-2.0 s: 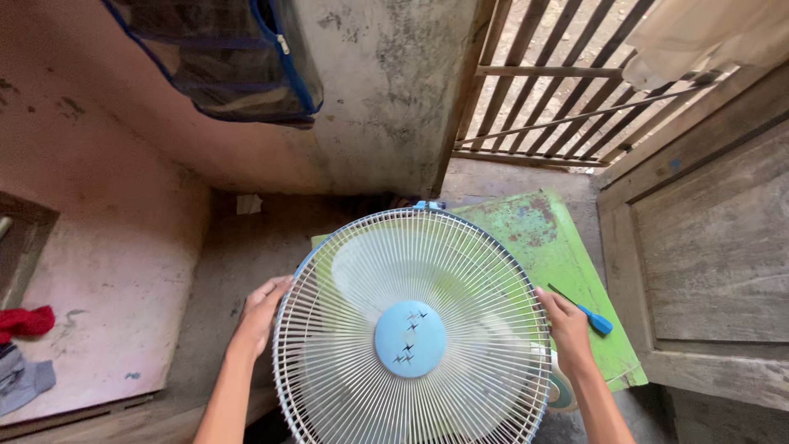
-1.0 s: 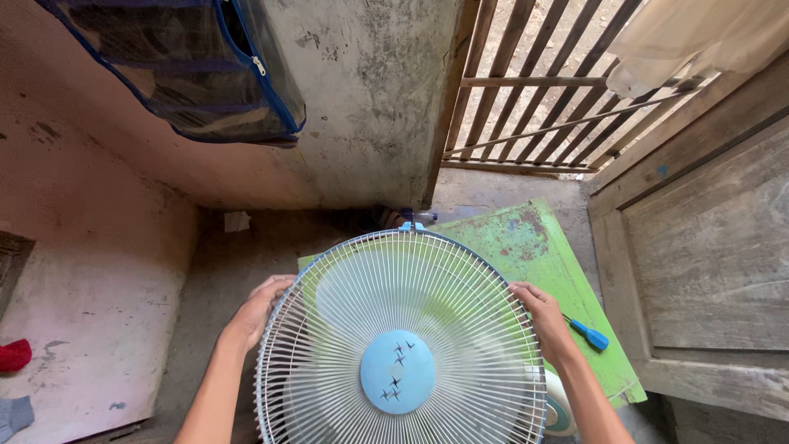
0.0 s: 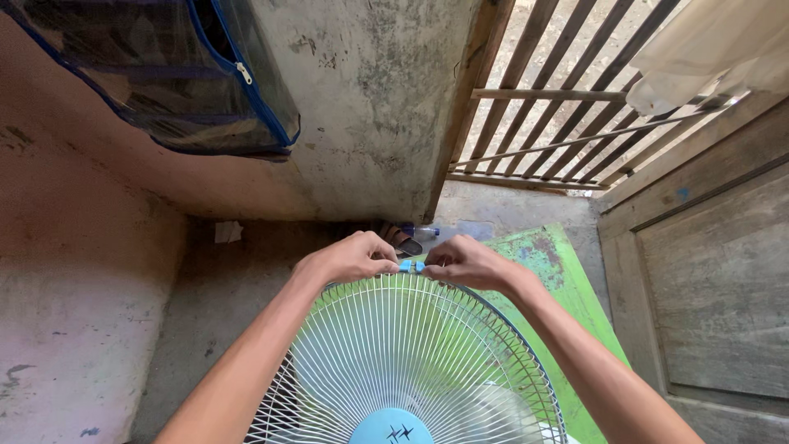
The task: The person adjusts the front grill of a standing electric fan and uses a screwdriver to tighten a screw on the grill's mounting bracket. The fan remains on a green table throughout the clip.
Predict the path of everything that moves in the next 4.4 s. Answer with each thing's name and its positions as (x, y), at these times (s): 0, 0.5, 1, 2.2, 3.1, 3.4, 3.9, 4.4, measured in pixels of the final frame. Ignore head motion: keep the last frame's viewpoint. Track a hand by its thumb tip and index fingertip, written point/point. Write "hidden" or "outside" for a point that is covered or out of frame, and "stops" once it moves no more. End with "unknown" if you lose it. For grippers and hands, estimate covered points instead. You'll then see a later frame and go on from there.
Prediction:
left hand: (395, 269)/(395, 268) (400, 267)/(400, 264) (409, 262)/(403, 261) (408, 265)/(405, 270) (458, 281)/(446, 277) (413, 259)/(404, 258) (355, 269)/(360, 268) (368, 270)/(366, 268)
right hand: (426, 272)/(429, 272) (427, 267)/(423, 255) (435, 261)/(439, 264) (481, 294)/(474, 291) (486, 298)/(487, 307) (454, 273)/(455, 285) (424, 263)/(426, 260) (404, 262)/(419, 259)

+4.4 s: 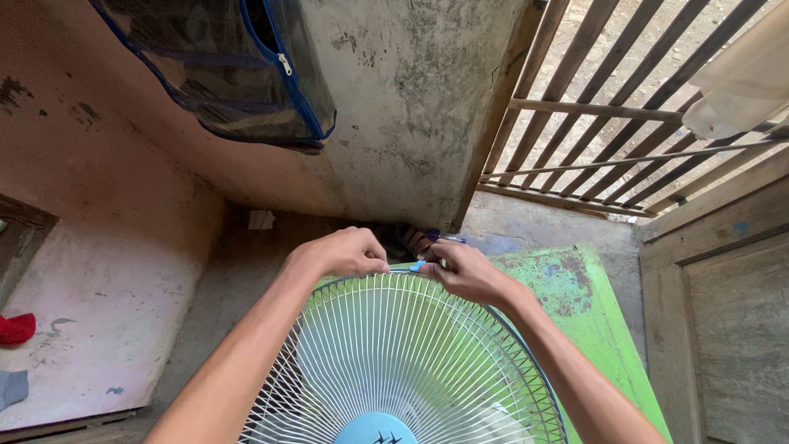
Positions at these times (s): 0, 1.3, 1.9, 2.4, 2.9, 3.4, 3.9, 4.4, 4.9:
white wire fan grill with blue hub and rim: (377, 429) (360, 438) (357, 430) (374, 415) (381, 421) (370, 438) outside outside (329, 409)
blue-handled screwdriver: hidden (620, 408) (628, 373) (516, 292) (569, 357) (558, 361) stops
left hand: (383, 271)/(382, 269) (416, 261)/(383, 263) (412, 249)/(383, 251) (439, 269)/(436, 267) (450, 271)/(440, 269) (448, 275)/(420, 279) (446, 273)/(418, 276) (443, 257)/(413, 268) (408, 244)/(378, 249)
right hand: (419, 269)/(436, 268) (611, 432)/(627, 415) (615, 382)/(629, 375) (522, 299)/(523, 297) (571, 379)/(578, 360) (531, 431)/(522, 415) (541, 429)/(530, 416) outside outside

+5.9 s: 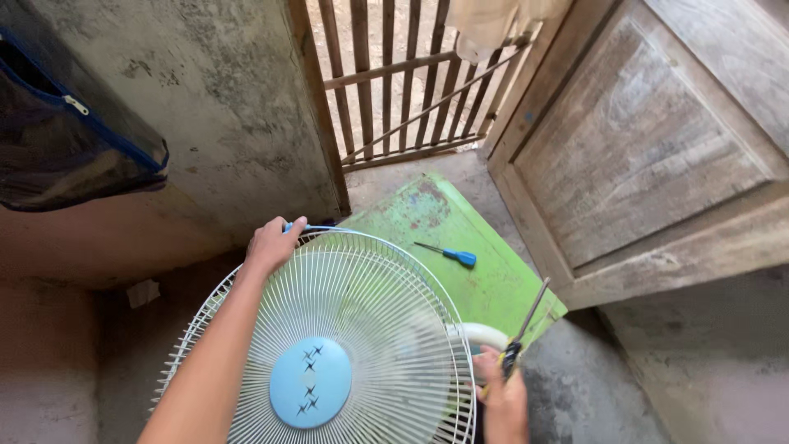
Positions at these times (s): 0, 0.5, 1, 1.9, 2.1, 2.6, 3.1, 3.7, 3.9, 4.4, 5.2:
black and yellow screwdriver: (515, 345) (476, 322) (427, 293) (429, 279) (428, 273) (428, 259) (432, 245) (425, 237) (430, 239) stops
left hand: (303, 218)/(288, 238) (309, 217)/(295, 232) (308, 240)/(286, 221) (260, 279)/(242, 295) (271, 285)/(243, 285) (274, 267)/(236, 297) (252, 273)/(249, 283) (217, 285)/(226, 275) (227, 289)/(233, 279) (226, 285)/(233, 278) (239, 276)/(225, 281)
right hand: (482, 364)/(485, 354) (431, 355)/(457, 328) (408, 325)/(430, 303) (401, 318)/(426, 294) (401, 315)/(424, 291) (402, 302)/(421, 281) (403, 286)/(428, 272) (398, 275)/(430, 271) stops

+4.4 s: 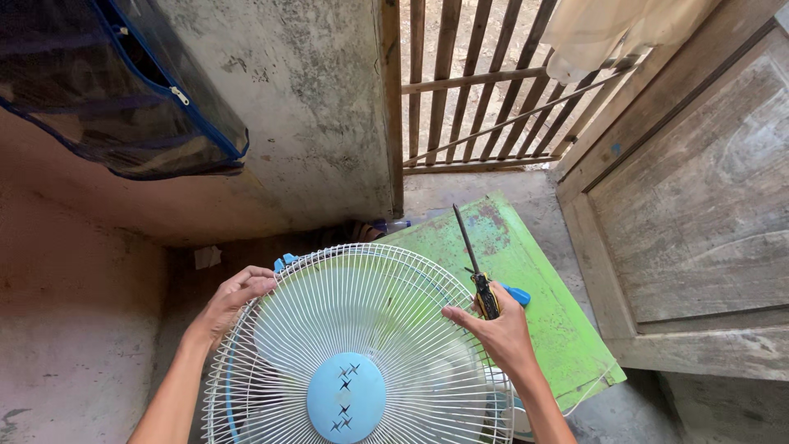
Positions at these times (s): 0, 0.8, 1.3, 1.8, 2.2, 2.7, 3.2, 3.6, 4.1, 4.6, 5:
white wire fan grill with blue hub and rim: (346, 397) (348, 399) (350, 392) (353, 393) (351, 395) (358, 391) (366, 394) (360, 400) (359, 397) (363, 375) (352, 367)
black and yellow screwdriver: (478, 277) (480, 273) (481, 273) (482, 268) (482, 271) (500, 257) (463, 263) (498, 269) (531, 295) (559, 368) (552, 403)
left hand: (269, 285)/(276, 276) (283, 277)/(268, 279) (289, 275)/(278, 280) (292, 272)/(290, 269) (295, 272)/(295, 269) (277, 257)/(276, 263) (284, 250)/(279, 243) (288, 276)/(264, 292) (231, 350)/(248, 356) outside/(261, 436) outside
right hand: (445, 310)/(475, 311) (446, 308)/(474, 309) (446, 306)/(477, 311) (448, 304)/(476, 307) (448, 306)/(476, 310) (480, 277)/(494, 293) (462, 281)/(453, 295) (488, 293)/(500, 298) (509, 324)/(524, 327) (522, 389)/(544, 400) (511, 422)/(516, 418)

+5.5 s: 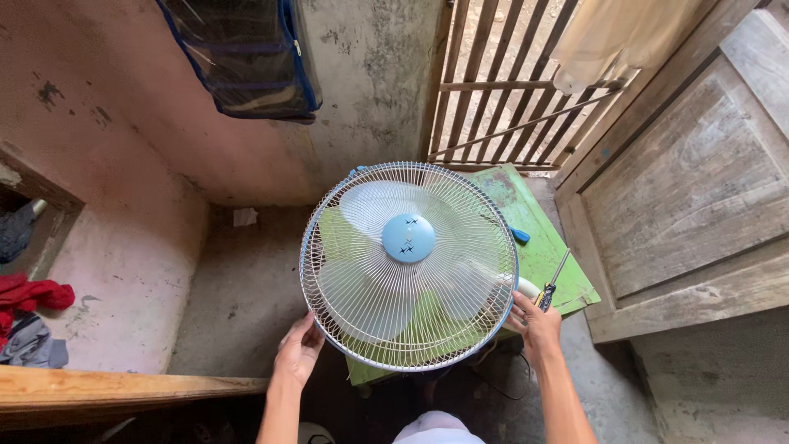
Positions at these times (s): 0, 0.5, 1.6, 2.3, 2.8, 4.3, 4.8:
black and yellow screwdriver: (551, 286) (546, 297) (541, 286) (549, 290) (543, 291) (539, 297) (554, 284)
left hand: (309, 315)/(309, 315) (315, 312)/(313, 316) (329, 327)/(327, 318) (333, 330)/(326, 314) (332, 330)/(324, 318) (341, 338)/(340, 332) (336, 330)/(336, 325)
right hand: (516, 294)/(517, 290) (511, 306)/(523, 314) (513, 310)/(516, 298) (517, 310)/(528, 310) (512, 312)/(522, 311) (504, 306)/(513, 311) (520, 290)/(524, 289)

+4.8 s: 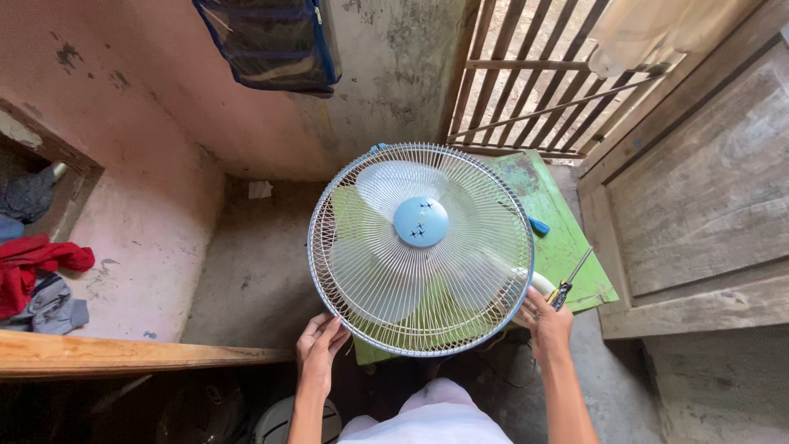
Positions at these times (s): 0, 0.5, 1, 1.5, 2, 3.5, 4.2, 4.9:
white wire fan grill with blue hub and rim: (420, 224) (424, 232) (429, 228) (427, 234) (420, 245) (419, 232) (420, 238) (413, 235)
black and yellow screwdriver: (566, 286) (576, 266) (568, 258) (570, 256) (562, 208) (472, 132) (457, 142) (519, 172)
left hand: (337, 320)/(338, 315) (317, 291)/(321, 287) (319, 286)/(322, 281) (320, 290)/(320, 283) (306, 245)/(310, 242) (390, 142)/(373, 166) (293, 225)/(291, 231) (291, 268)/(301, 272)
right hand: (530, 290)/(534, 289) (540, 278)/(551, 281) (540, 274)/(548, 274) (543, 269)/(548, 273) (532, 223)/(542, 232) (462, 154)/(466, 161) (465, 155)/(471, 153) (522, 199)/(521, 195)

